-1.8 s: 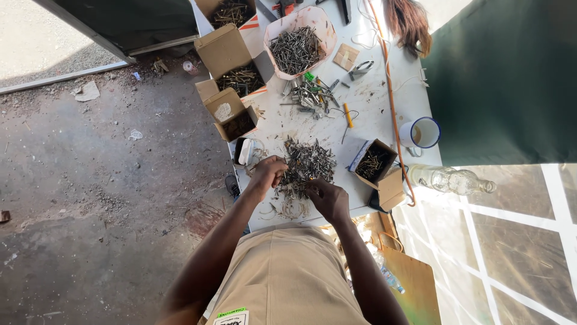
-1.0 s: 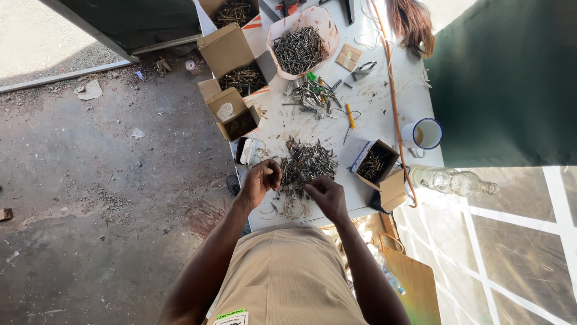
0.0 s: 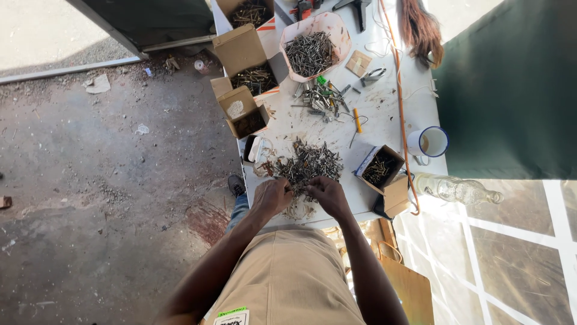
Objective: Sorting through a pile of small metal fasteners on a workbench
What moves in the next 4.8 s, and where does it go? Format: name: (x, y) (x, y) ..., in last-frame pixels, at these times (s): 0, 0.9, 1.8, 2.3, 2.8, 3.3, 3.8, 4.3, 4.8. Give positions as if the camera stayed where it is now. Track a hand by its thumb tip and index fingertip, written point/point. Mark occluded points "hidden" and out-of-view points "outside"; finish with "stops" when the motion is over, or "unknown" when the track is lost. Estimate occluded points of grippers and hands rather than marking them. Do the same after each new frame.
left hand: (290, 189)/(288, 190) (269, 181)/(273, 185) (282, 173)/(282, 173) (283, 172)/(282, 171) (285, 173)/(286, 171) (277, 180)/(280, 177) (258, 169)/(267, 173) (266, 171)/(267, 174) (276, 177)/(277, 175)
right hand: (308, 190)/(308, 186) (309, 193)/(311, 191) (318, 200)/(326, 201) (320, 188)/(321, 187) (326, 183)/(325, 181) (338, 189)/(331, 188) (311, 194)/(318, 192) (316, 190)/(316, 190) (326, 178)/(327, 173)

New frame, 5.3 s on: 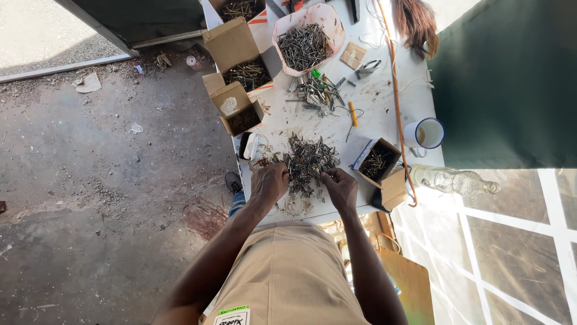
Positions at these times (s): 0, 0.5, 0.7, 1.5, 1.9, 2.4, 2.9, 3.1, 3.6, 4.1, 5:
left hand: (286, 173)/(285, 176) (273, 174)/(277, 177) (283, 171)/(278, 180) (286, 181)/(284, 180) (283, 172)/(284, 177) (280, 175)/(281, 179) (302, 173)/(300, 188) (319, 181)/(308, 189) (315, 186)/(317, 180) (318, 182)/(314, 181) (282, 171)/(274, 182)
right hand: (322, 174)/(323, 173) (319, 177)/(322, 172) (317, 175)/(319, 172) (321, 183)/(325, 181) (317, 182)/(319, 179) (338, 185)/(335, 182) (335, 186)/(331, 176) (338, 183)/(337, 182) (323, 189)/(325, 187) (340, 181)/(340, 189) (342, 184)/(337, 188)

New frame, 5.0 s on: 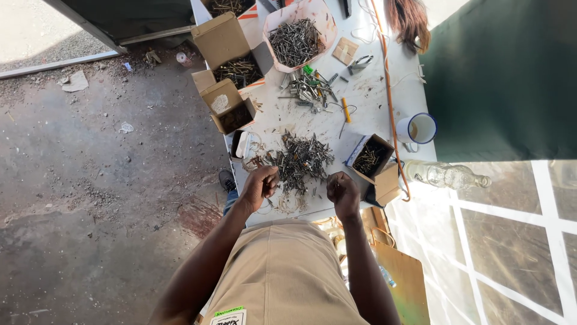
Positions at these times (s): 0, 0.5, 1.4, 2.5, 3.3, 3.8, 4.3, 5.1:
left hand: (277, 168)/(270, 179) (262, 159)/(261, 177) (282, 153)/(278, 157) (266, 166)/(270, 172) (270, 157)/(280, 161) (287, 158)/(283, 160) (260, 164)/(267, 171) (273, 168)/(269, 175)
right hand: (338, 180)/(333, 184) (318, 175)/(321, 173) (314, 179)/(318, 177) (318, 181)/(322, 180) (347, 171)/(340, 181) (321, 180)/(330, 182) (323, 183)/(326, 182) (331, 166)/(329, 178)

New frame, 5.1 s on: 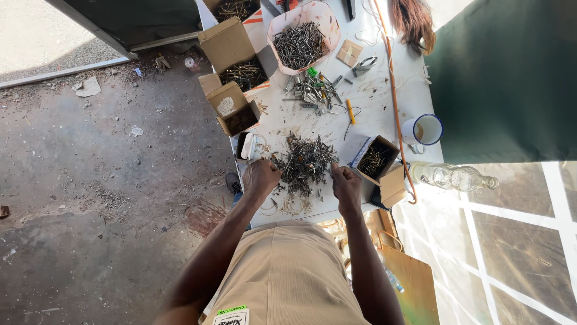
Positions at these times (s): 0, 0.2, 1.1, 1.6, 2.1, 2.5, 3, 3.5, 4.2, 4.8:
left hand: (277, 169)/(273, 176) (280, 172)/(277, 179) (269, 162)/(264, 172) (269, 164)/(267, 166) (274, 174)/(263, 180) (274, 177)/(277, 180) (281, 177)/(279, 183) (282, 180)/(280, 186) (282, 158)/(298, 162) (274, 156)/(290, 156)
right hand: (334, 166)/(332, 178) (318, 165)/(322, 161) (320, 159)/(320, 158) (339, 165)/(334, 170) (320, 165)/(321, 159) (318, 162)/(318, 164) (332, 151)/(329, 154) (326, 148)/(328, 149) (289, 170)/(283, 173) (332, 154)/(307, 145)

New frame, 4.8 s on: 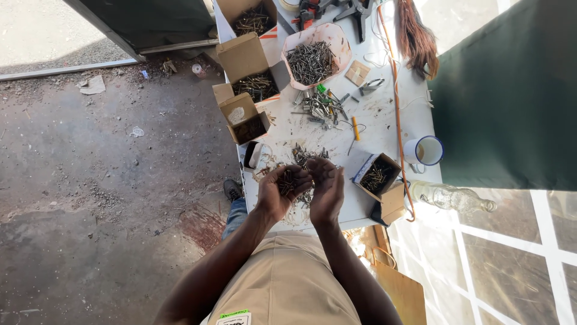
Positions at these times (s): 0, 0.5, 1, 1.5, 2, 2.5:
pile of mixed metal nails and screws: (307, 164) (307, 164) (307, 164) (307, 164) (307, 164) (324, 177)
left hand: (282, 167)/(298, 168) (318, 184)/(325, 188) (308, 188)/(311, 191) (288, 193)/(288, 199) (301, 195)/(280, 168) (309, 173)/(291, 147)
right hand: (341, 169)/(317, 159) (324, 169)/(304, 169) (352, 166)/(346, 176) (369, 171)/(377, 163) (335, 187)/(335, 191) (302, 206)/(335, 184)

